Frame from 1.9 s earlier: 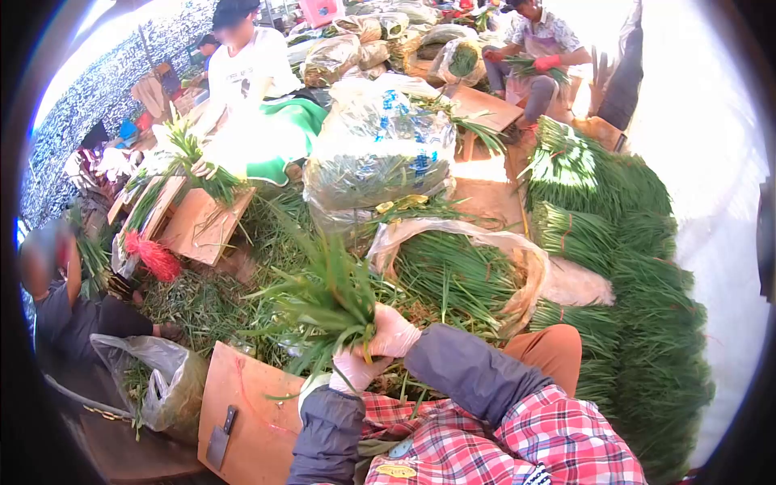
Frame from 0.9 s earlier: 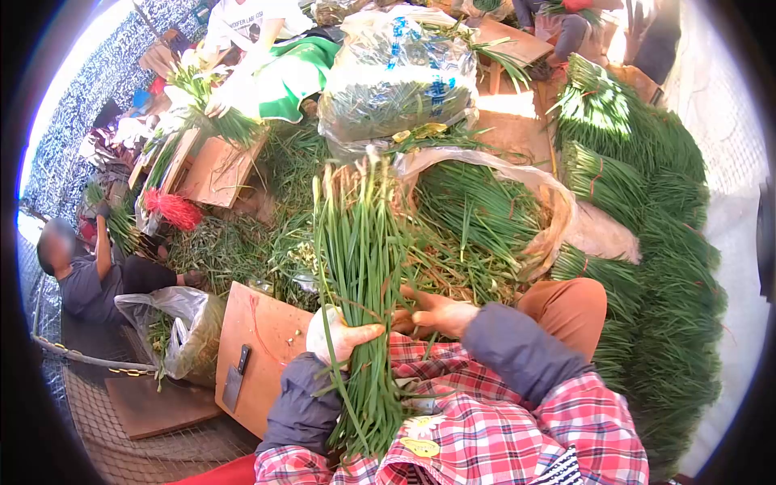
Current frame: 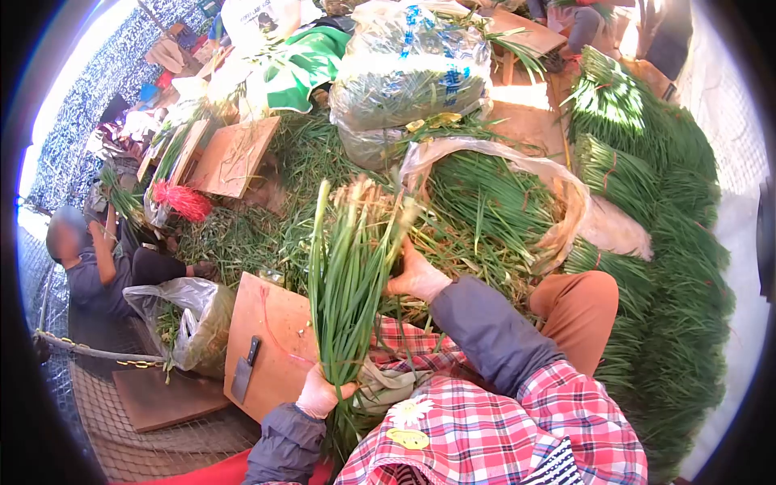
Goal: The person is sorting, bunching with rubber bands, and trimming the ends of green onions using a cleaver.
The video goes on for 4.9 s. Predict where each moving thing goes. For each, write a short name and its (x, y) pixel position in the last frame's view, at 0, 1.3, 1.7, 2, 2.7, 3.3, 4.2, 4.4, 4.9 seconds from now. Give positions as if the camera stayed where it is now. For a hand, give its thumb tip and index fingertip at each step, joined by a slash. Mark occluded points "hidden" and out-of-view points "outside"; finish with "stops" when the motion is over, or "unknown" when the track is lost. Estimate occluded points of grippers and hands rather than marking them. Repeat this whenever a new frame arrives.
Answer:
bunch of green onions: (349, 297) (366, 336) (370, 341) (371, 338) (374, 337) (368, 341) (365, 340) (362, 338) (363, 346)
left hand: (357, 386)/(354, 359) (329, 391)/(317, 368) (337, 390)/(322, 364) (333, 392)/(320, 361) (337, 389)/(324, 361) (346, 390)/(317, 353) (342, 399)/(322, 367) (341, 395)/(324, 364) (336, 390)/(318, 361)
right hand: (376, 281)/(379, 238) (421, 218)/(418, 216) (405, 298)/(400, 290) (442, 215)/(439, 213) (419, 259)/(395, 245) (396, 293)/(401, 289) (443, 164)/(439, 173) (393, 253)/(396, 245) (383, 304)/(379, 298)

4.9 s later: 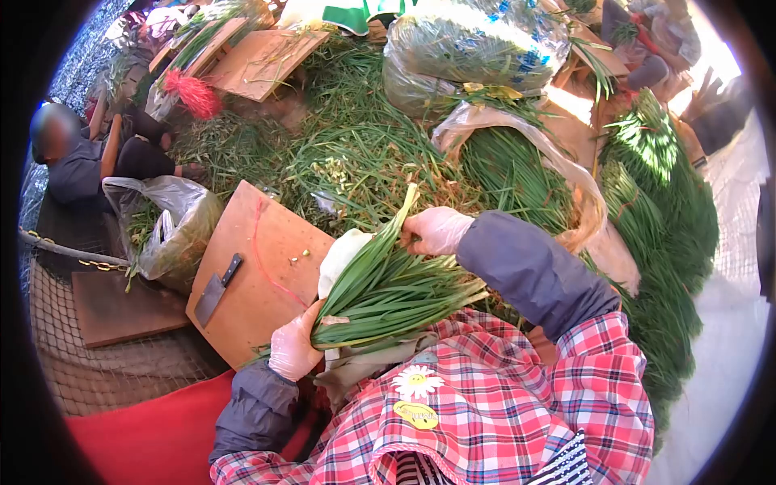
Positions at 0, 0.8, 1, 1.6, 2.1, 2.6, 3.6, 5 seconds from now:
bunch of green onions: (378, 293) (380, 293) (376, 287) (374, 289) (378, 288) (348, 335) (351, 272) (366, 268)
left hand: (335, 338)/(322, 300) (338, 338)/(325, 299) (332, 345)/(319, 305) (333, 345)/(316, 304) (329, 350)/(314, 311) (299, 343)/(325, 309) (327, 366)/(337, 347) (343, 357)/(350, 338)
right hand: (413, 251)/(408, 244) (429, 262)/(423, 256) (492, 200)/(492, 198) (500, 217)/(506, 205) (409, 235)/(414, 242) (391, 334)/(350, 291) (496, 209)/(498, 184) (504, 156)/(497, 154)

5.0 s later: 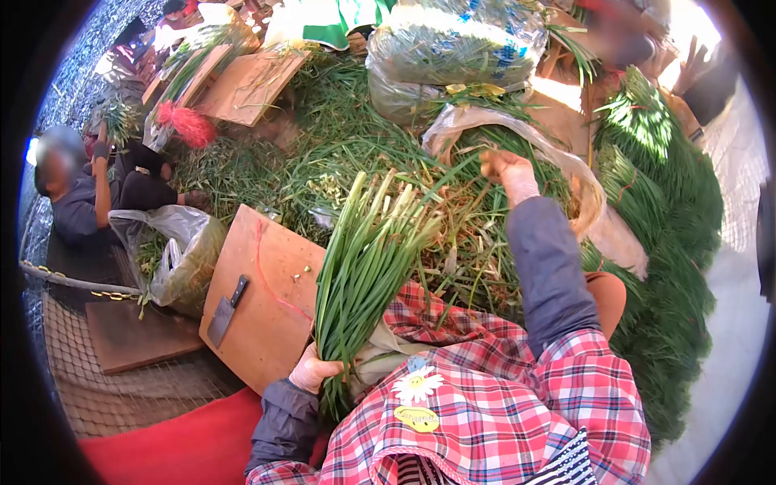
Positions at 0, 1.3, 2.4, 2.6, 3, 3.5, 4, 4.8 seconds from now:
bunch of green onions: (360, 279) (350, 299) (360, 292) (355, 290) (359, 290) (362, 290) (356, 288) (355, 289)
left hand: (345, 366)/(351, 347) (337, 372)/(340, 327) (338, 380)/(346, 359) (338, 383)/(349, 363) (352, 378)/(359, 364) stops
right hand: (485, 155)/(478, 154) (395, 225)/(395, 217) (452, 241)/(445, 197) (474, 201)/(475, 201) (407, 270)/(421, 252) (449, 193)/(455, 192) (383, 260)/(391, 256) (422, 230)/(425, 234)

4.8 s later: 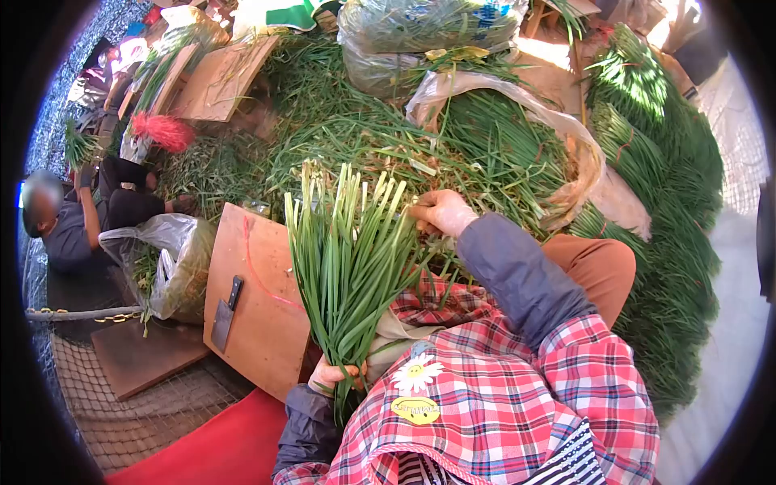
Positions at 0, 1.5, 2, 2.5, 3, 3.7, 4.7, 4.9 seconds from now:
bunch of green onions: (348, 276) (387, 235) (384, 229) (361, 239) (354, 280) (361, 283) (369, 289) (364, 301)
left hand: (354, 372)/(363, 350) (358, 333)/(332, 284) (417, 333)/(379, 278) (364, 336)/(352, 301) (348, 356)/(335, 323) (349, 354)/(334, 315) (340, 361)/(317, 324) (341, 364)/(318, 326)
right hand: (412, 206)/(416, 210) (422, 277)/(360, 249) (406, 268)/(369, 254) (467, 167)/(485, 116) (448, 166)/(439, 161) (426, 235)/(411, 224) (433, 223)/(450, 209) (399, 274)/(402, 265)

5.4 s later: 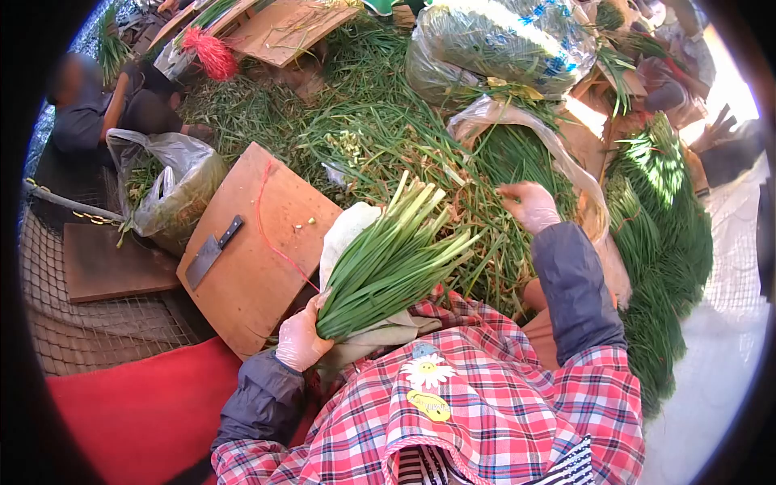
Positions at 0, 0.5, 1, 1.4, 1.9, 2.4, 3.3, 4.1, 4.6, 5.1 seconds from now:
bunch of green onions: (378, 267) (375, 291) (381, 289) (385, 286) (381, 301) (375, 303) (363, 301) (395, 276) (397, 265) (391, 256)
left hand: (335, 334)/(323, 290) (324, 327)/(327, 294) (335, 326)/(332, 285) (326, 323)/(328, 285) (324, 321)/(344, 290) (326, 312)/(349, 287) (324, 327)/(327, 270) (341, 331)/(336, 286) (348, 333)/(339, 293) (338, 331)/(331, 292)
right hand: (501, 200)/(505, 194) (411, 248)/(411, 218) (452, 247)/(443, 252) (508, 203)/(500, 205) (452, 260)/(451, 249) (472, 263)/(475, 259) (413, 273)/(411, 239) (450, 219)/(464, 216) (415, 367)/(425, 355) (460, 217)/(465, 212)

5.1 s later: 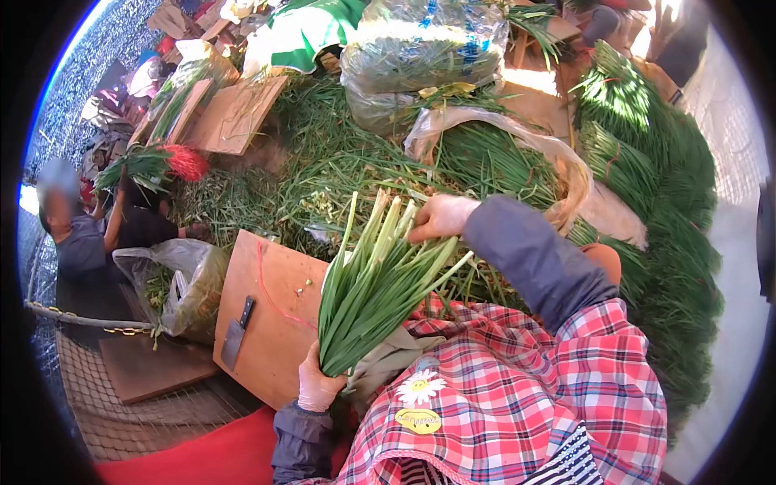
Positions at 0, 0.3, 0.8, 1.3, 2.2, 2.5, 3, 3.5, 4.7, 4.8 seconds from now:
bunch of green onions: (366, 293) (356, 295) (364, 306) (339, 289) (351, 299) (342, 298) (320, 297) (372, 249) (349, 267) (357, 267)
left hand: (345, 368)/(330, 338) (333, 372)/(320, 343) (327, 373)/(319, 339) (332, 384)/(343, 365) (348, 383)/(360, 372) (346, 377)/(357, 366) (326, 382)/(339, 377) (403, 337)/(353, 293) (366, 337)/(349, 311) (366, 336)/(350, 309)
right hand: (412, 239)/(422, 231) (439, 191)/(435, 175) (441, 198)/(444, 198) (453, 177)/(448, 180) (465, 166)/(469, 165) (391, 274)/(391, 256) (451, 279)/(467, 272) (369, 263)/(358, 249) (377, 189)/(361, 168) (377, 209)/(353, 190)

